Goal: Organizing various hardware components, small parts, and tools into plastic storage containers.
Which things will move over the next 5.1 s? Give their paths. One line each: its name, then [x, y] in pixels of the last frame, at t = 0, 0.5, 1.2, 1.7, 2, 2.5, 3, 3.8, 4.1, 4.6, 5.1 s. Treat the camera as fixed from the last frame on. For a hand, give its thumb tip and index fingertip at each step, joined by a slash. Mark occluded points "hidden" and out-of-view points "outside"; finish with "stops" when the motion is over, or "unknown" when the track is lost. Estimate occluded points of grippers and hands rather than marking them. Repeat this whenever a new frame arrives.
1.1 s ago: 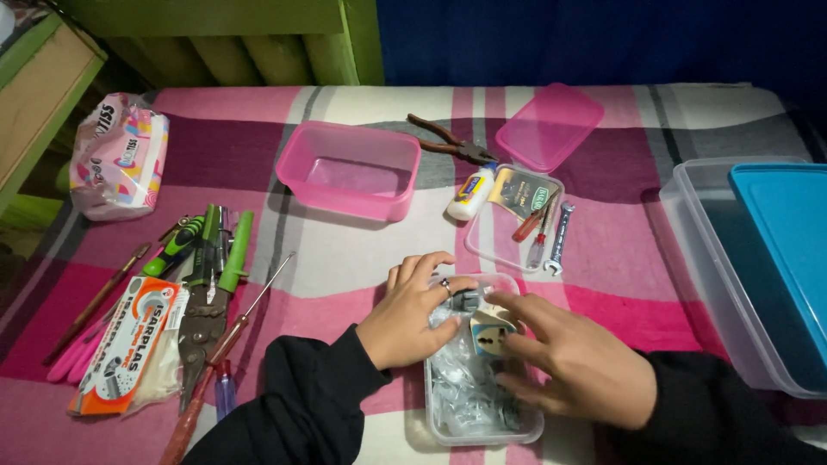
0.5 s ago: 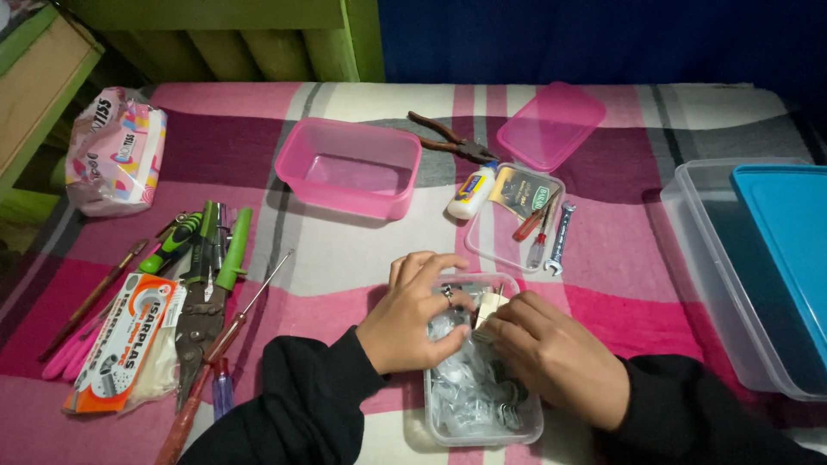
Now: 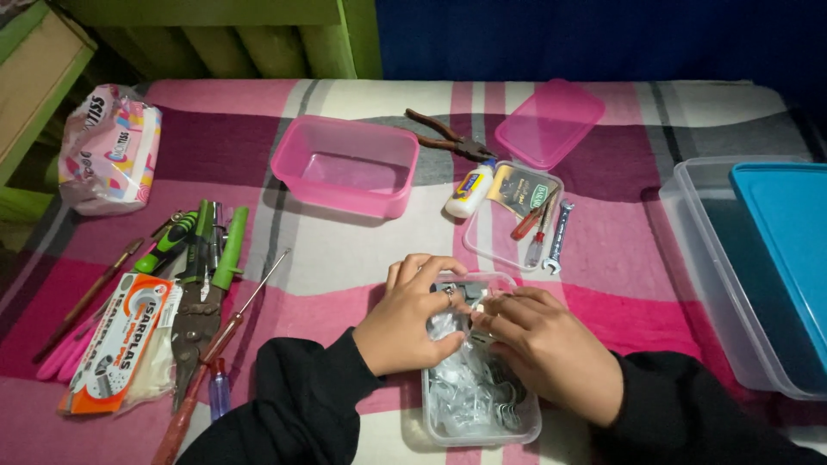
clear plastic bag of small parts: [456, 375] [457, 364] [462, 366] [460, 369] [460, 366] [466, 377] [466, 385] [465, 378] [464, 385] [464, 391] [463, 379]
left hand: [458, 341]/[459, 319] [444, 317]/[444, 308] [454, 333]/[453, 314] [449, 340]/[443, 306] [451, 339]/[450, 303] [448, 345]/[474, 306] [470, 363]/[464, 338] [470, 338]/[467, 323] [479, 363]/[478, 340] [477, 356]/[475, 339] [473, 348]/[481, 302]
right hand: [498, 356]/[474, 318] [503, 353]/[475, 320] [505, 358]/[474, 328] [505, 360]/[475, 332] [501, 355]/[473, 328] [500, 359]/[475, 329] [507, 352]/[479, 318] [528, 368]/[525, 347] [548, 376]/[509, 341] [540, 383]/[504, 343] [503, 404]/[508, 374]

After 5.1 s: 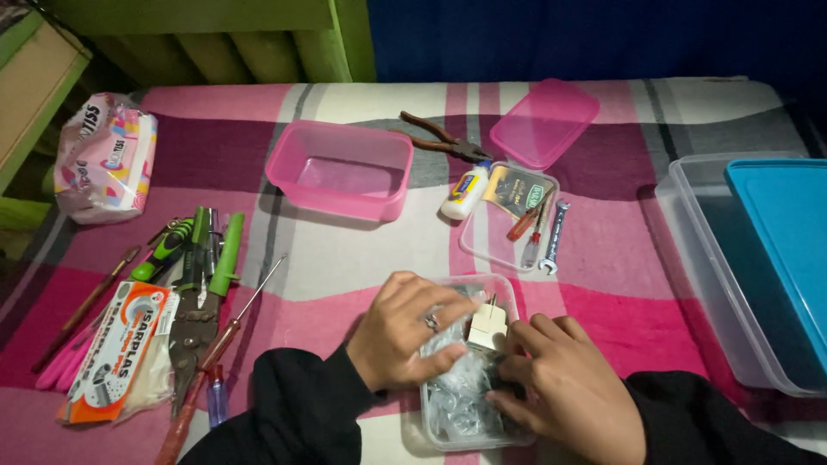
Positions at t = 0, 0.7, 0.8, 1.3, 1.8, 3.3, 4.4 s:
clear lid with dark label: [509, 216] [509, 216] [509, 216] [509, 216] [507, 218] [537, 194] [448, 361]
clear plastic bag of small parts: [456, 381] [445, 360] stops
left hand: [466, 350]/[473, 304] [444, 302]/[396, 310] [440, 291]/[415, 265] [430, 287]/[399, 269] [430, 287]/[402, 267] [428, 283]/[415, 272] [423, 271]/[431, 263]
right hand: [498, 405]/[503, 375] [555, 255]/[563, 219] [563, 235]/[569, 200] [515, 259]/[512, 226] [522, 248]/[536, 236] [583, 212]/[593, 201] [510, 415]/[493, 391]

